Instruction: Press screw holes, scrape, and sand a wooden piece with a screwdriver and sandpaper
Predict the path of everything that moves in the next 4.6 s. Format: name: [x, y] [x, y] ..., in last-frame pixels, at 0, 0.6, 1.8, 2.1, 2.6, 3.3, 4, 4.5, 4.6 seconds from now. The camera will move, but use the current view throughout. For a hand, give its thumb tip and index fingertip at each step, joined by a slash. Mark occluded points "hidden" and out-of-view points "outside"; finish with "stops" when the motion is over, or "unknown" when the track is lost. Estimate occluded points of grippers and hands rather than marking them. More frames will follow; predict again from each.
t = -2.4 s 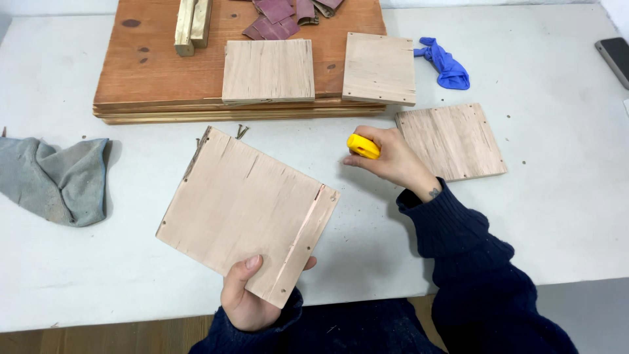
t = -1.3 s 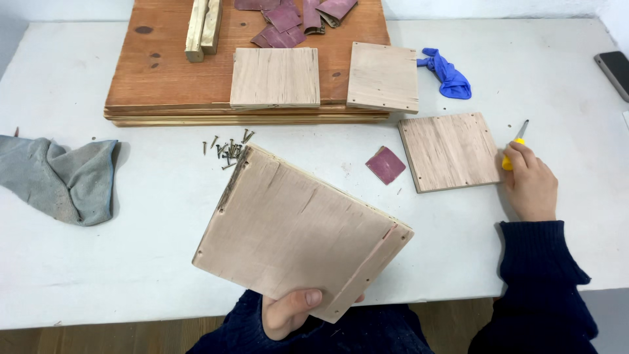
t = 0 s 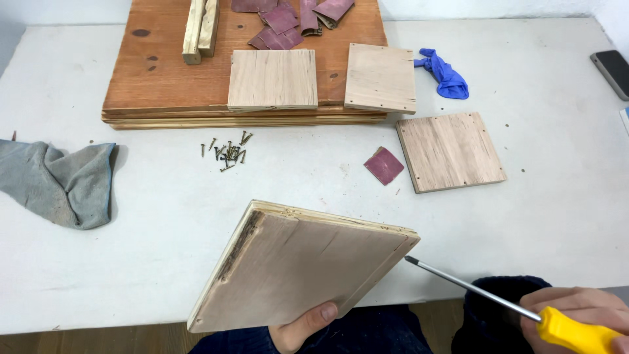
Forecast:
grooved plywood panel: [300, 267] [306, 274] [294, 247] [294, 226] [300, 231] [304, 227] [301, 233] stops
yellow-handled screwdriver: [544, 321] [516, 339] [502, 221] [499, 256] [488, 195] [524, 246] [520, 248] [516, 242] [518, 236]
left hand: [332, 306]/[330, 276] [338, 310]/[334, 280] [324, 289]/[341, 268] [314, 283]/[336, 252] [318, 294]/[335, 259] [323, 286]/[335, 250] [321, 287]/[321, 258] [323, 287]/[334, 262] [320, 290]/[324, 254]
right hand: [518, 326]/[567, 317] [514, 348]/[507, 342] [576, 211]/[594, 191] [582, 304]/[524, 266] [546, 161]/[557, 144] outside/[582, 246] [623, 276]/[569, 247] [619, 265]/[566, 242] [623, 248]/[600, 214]

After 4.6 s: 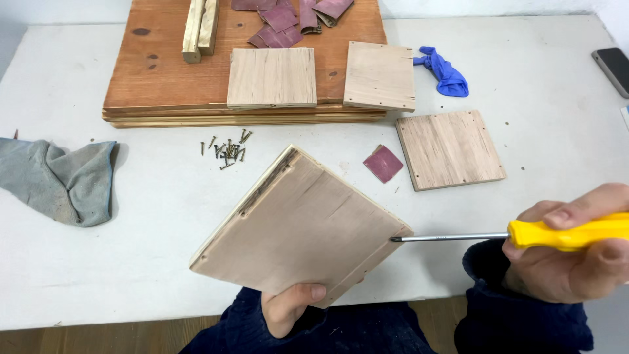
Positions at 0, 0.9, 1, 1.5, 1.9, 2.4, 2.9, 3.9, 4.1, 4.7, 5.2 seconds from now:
grooved plywood panel: [301, 230] [299, 239] [299, 243] [298, 239] [318, 237] [318, 205] [318, 176] [302, 171] [301, 174] [303, 165] [305, 168]
yellow-handled screwdriver: [519, 234] [529, 289] [514, 320] [522, 299] [512, 223] [528, 182] [536, 163] [523, 160] stops
folded maroon sandpaper piece: [383, 163] [383, 163] [383, 163] [383, 163] [383, 163] [383, 163] [383, 163] [380, 157] [380, 164] [395, 165] [371, 179]
left hand: [321, 287]/[324, 253] [320, 293]/[317, 263] [322, 295]/[315, 268] [326, 293]/[348, 269] [332, 294]/[333, 275] [278, 235]/[316, 191] [311, 213]/[316, 201] [303, 210]/[306, 185] [303, 210]/[306, 188] [310, 195]/[300, 168] [312, 198]/[304, 171]
right hand: [624, 245]/[601, 211] [586, 341]/[576, 306] [533, 346]/[515, 326] [595, 352]/[548, 309] [597, 207]/[607, 180] unknown

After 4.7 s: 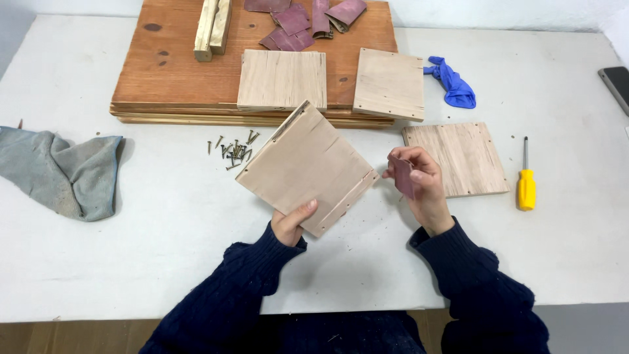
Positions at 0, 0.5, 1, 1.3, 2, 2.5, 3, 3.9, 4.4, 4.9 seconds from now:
grooved plywood panel: [308, 169] [310, 172] [310, 173] [311, 172] [317, 179] [310, 175] [314, 181] stops
folded maroon sandpaper piece: [403, 176] [378, 189] [386, 188] [381, 186] [377, 185] [366, 193] [386, 183] [389, 190] [388, 188] [394, 185]
left hand: [314, 200]/[305, 172] [315, 202]/[308, 175] [316, 204]/[312, 179] [315, 204]/[311, 178] [322, 211]/[319, 188] [314, 208]/[314, 186] [315, 214]/[314, 190] [312, 203]/[306, 176] [314, 207]/[312, 181] [313, 206]/[311, 181]
right hand: [407, 171]/[401, 164] [361, 201]/[375, 184] [370, 197]/[385, 180] [365, 197]/[379, 186] [368, 197]/[365, 186] [367, 202]/[360, 195] [384, 193]/[376, 186] [379, 197]/[376, 190] [380, 200]/[374, 198] [388, 198]/[380, 193]

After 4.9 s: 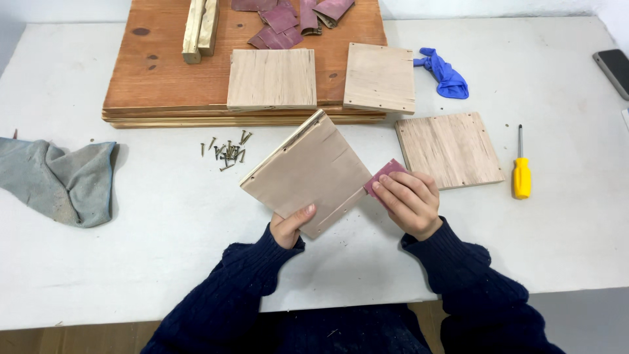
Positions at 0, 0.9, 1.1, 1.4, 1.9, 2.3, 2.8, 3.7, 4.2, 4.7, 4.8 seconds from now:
folded maroon sandpaper piece: [384, 180] [379, 187] [375, 194] [377, 191] [386, 183] [388, 183] [392, 181] [393, 182] [393, 183] [392, 183] [384, 191]
right hand: [382, 193]/[374, 188] [373, 203]/[367, 199] [369, 205]/[364, 202] [372, 205]/[365, 201] [379, 190]/[375, 191] [377, 188]/[376, 193] [382, 184]/[381, 191] [386, 186]/[383, 191] [383, 188]/[380, 192] [380, 188]/[377, 196] [374, 194]/[373, 203]

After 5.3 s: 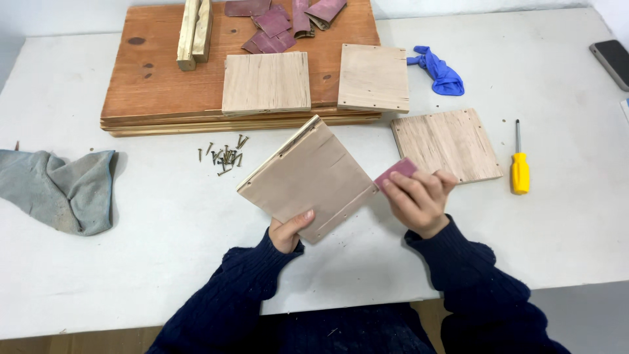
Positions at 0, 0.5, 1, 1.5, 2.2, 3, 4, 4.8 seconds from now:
grooved plywood panel: [308, 180] [312, 178] [314, 180] [328, 192] [338, 200] [319, 185] stops
folded maroon sandpaper piece: [396, 176] [438, 162] [350, 188] [363, 187] [370, 187] [347, 197] [330, 229] [352, 195]
left hand: [307, 211]/[306, 186] [308, 200]/[309, 173] [304, 194]/[325, 179] [313, 206]/[340, 196] [323, 219]/[345, 208] [335, 227]/[331, 198] [308, 213]/[307, 189] [279, 194]/[301, 173]
right hand: [387, 176]/[386, 184] [436, 153]/[442, 154] [345, 211]/[344, 190] [351, 210]/[349, 191] [365, 212]/[358, 191] [344, 222]/[338, 201] [327, 247]/[320, 234] [343, 216]/[338, 200]

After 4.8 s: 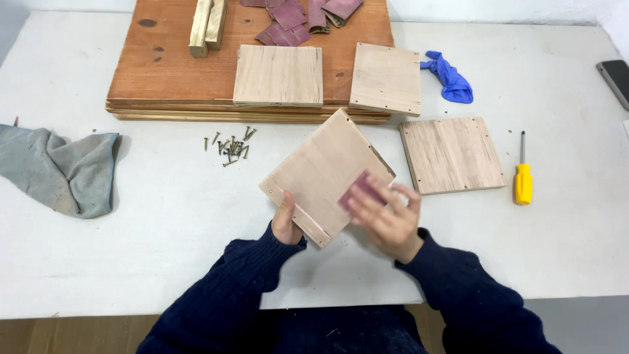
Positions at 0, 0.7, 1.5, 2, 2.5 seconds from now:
grooved plywood panel: [328, 178] [334, 189] [326, 174] [341, 194] [358, 180]
folded maroon sandpaper piece: [362, 194] [428, 173] [432, 184] [402, 194] [391, 188]
left hand: [285, 188]/[308, 169] [285, 188]/[303, 168] [299, 199]/[300, 170] [348, 252]/[364, 238] [356, 238]/[366, 230]
right hand: [351, 214]/[347, 199] [463, 165]/[438, 168] [426, 175]/[432, 178] [408, 179]/[403, 185] [397, 175]/[389, 175]

